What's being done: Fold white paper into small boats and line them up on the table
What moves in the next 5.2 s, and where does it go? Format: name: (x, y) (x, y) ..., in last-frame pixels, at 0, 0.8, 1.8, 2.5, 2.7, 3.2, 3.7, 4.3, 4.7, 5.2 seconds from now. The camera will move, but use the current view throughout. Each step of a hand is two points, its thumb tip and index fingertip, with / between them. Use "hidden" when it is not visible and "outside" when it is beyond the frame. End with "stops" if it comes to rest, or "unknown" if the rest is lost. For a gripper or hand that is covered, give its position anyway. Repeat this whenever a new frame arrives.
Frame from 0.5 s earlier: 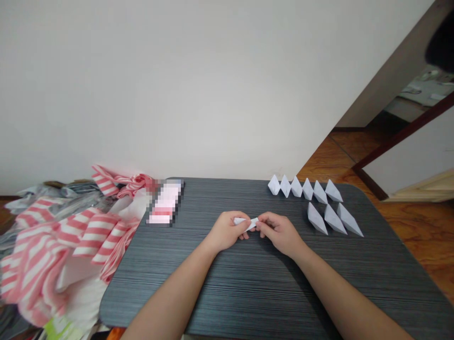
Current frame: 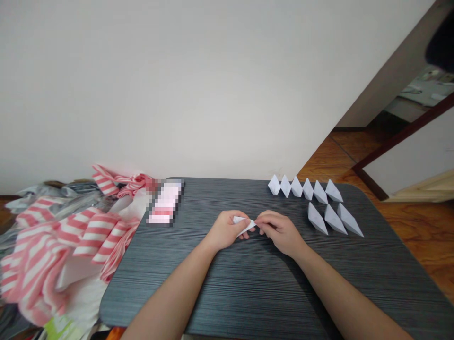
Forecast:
left hand: (251, 221)/(253, 225) (253, 224)/(255, 228) (252, 224)/(255, 229) (249, 218)/(252, 223) (250, 217)/(251, 222) (248, 215)/(249, 220) (249, 217)/(247, 215) (255, 224)/(255, 217) (257, 229)/(256, 216) (253, 225)/(255, 210)
right hand: (261, 224)/(255, 226) (262, 223)/(255, 223) (259, 225)/(259, 234) (260, 223)/(261, 230) (261, 223)/(261, 231) (265, 217)/(265, 227) (266, 217)/(265, 224) (258, 225)/(255, 217) (259, 225)/(255, 218) (262, 224)/(254, 212)

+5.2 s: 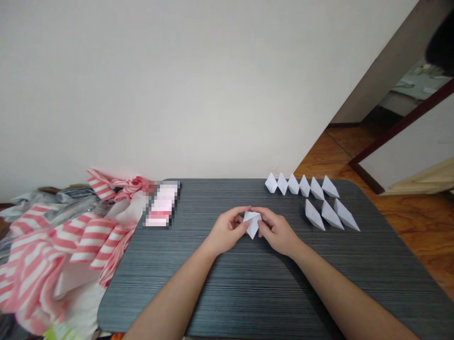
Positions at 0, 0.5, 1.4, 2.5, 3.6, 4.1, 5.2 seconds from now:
left hand: (251, 224)/(252, 209) (243, 215)/(244, 204) (252, 224)/(249, 219) (254, 232)/(252, 235) (248, 217)/(251, 230) (253, 225)/(252, 228) (248, 217)/(247, 223)
right hand: (259, 223)/(251, 211) (263, 220)/(251, 212) (258, 220)/(256, 227) (259, 218)/(258, 226) (257, 220)/(256, 227) (260, 216)/(260, 224) (257, 229)/(251, 225)

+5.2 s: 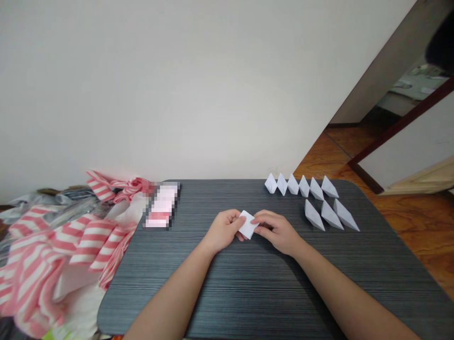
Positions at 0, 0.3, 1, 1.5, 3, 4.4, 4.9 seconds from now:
left hand: (248, 218)/(247, 224) (248, 218)/(248, 226) (250, 221)/(256, 225) (253, 227)/(256, 224) (252, 226)/(252, 232) (246, 217)/(250, 227) (246, 216)/(248, 227)
right hand: (257, 229)/(251, 225) (257, 227)/(252, 227) (260, 221)/(258, 226) (260, 219)/(260, 226) (254, 225)/(258, 234) (260, 220)/(265, 232) (264, 218)/(255, 210)

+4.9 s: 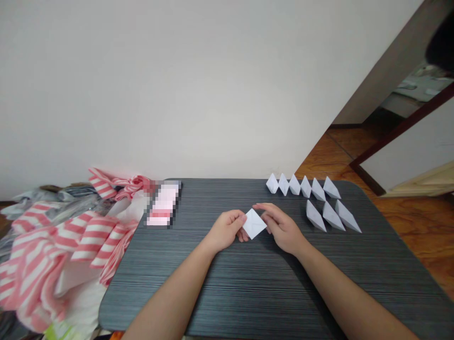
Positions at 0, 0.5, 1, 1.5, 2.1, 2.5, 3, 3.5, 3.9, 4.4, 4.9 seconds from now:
left hand: (248, 216)/(250, 226) (251, 219)/(254, 227) (250, 218)/(250, 222) (252, 221)/(252, 227) (251, 219)/(250, 224) (252, 221)/(254, 224) (252, 222)/(255, 223) (251, 220)/(254, 226) (253, 222)/(254, 227) (253, 224)/(251, 229) (254, 226)/(254, 234)
right hand: (266, 217)/(257, 209) (261, 220)/(255, 222) (259, 223)/(254, 214) (261, 222)/(251, 216) (258, 229)/(250, 227) (258, 225)/(253, 226) (259, 224)/(256, 225) (259, 222)/(259, 221) (258, 222)/(257, 217) (257, 223)/(259, 231) (256, 225)/(260, 235)

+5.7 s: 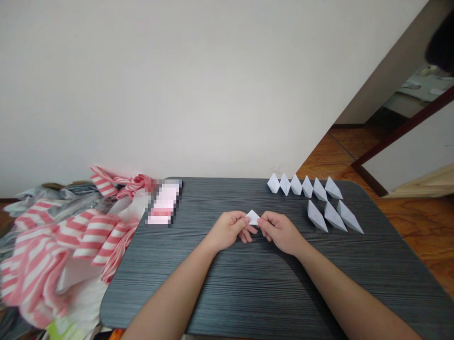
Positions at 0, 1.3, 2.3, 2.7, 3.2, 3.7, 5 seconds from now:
left hand: (252, 218)/(255, 226) (250, 216)/(253, 218) (252, 219)/(252, 220) (253, 221)/(252, 221) (256, 222)/(255, 222) (258, 227)/(256, 222) (255, 221)/(257, 213)
right hand: (260, 221)/(263, 230) (260, 221)/(264, 233) (258, 224)/(257, 224) (258, 224)/(256, 222) (258, 223)/(257, 222) (256, 222)/(255, 223) (258, 220)/(254, 218)

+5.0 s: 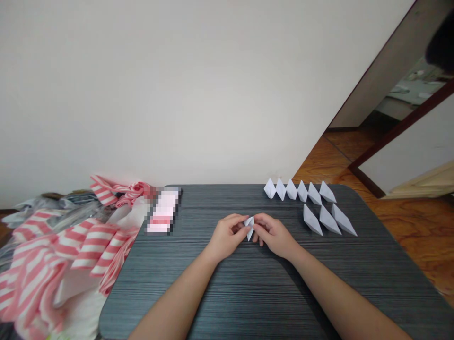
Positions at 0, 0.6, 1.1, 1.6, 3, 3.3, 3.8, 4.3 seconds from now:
left hand: (251, 228)/(253, 219) (248, 227)/(248, 217) (244, 223)/(247, 215) (251, 230)/(251, 226) (255, 235)/(254, 243) (254, 231)/(255, 243) (255, 233)/(254, 234) (249, 225)/(251, 231)
right hand: (254, 226)/(250, 224) (256, 225)/(248, 218) (256, 228)/(246, 221) (254, 228)/(250, 220) (253, 228)/(255, 235) (253, 227)/(254, 233) (255, 226)/(258, 233) (254, 228)/(259, 238)

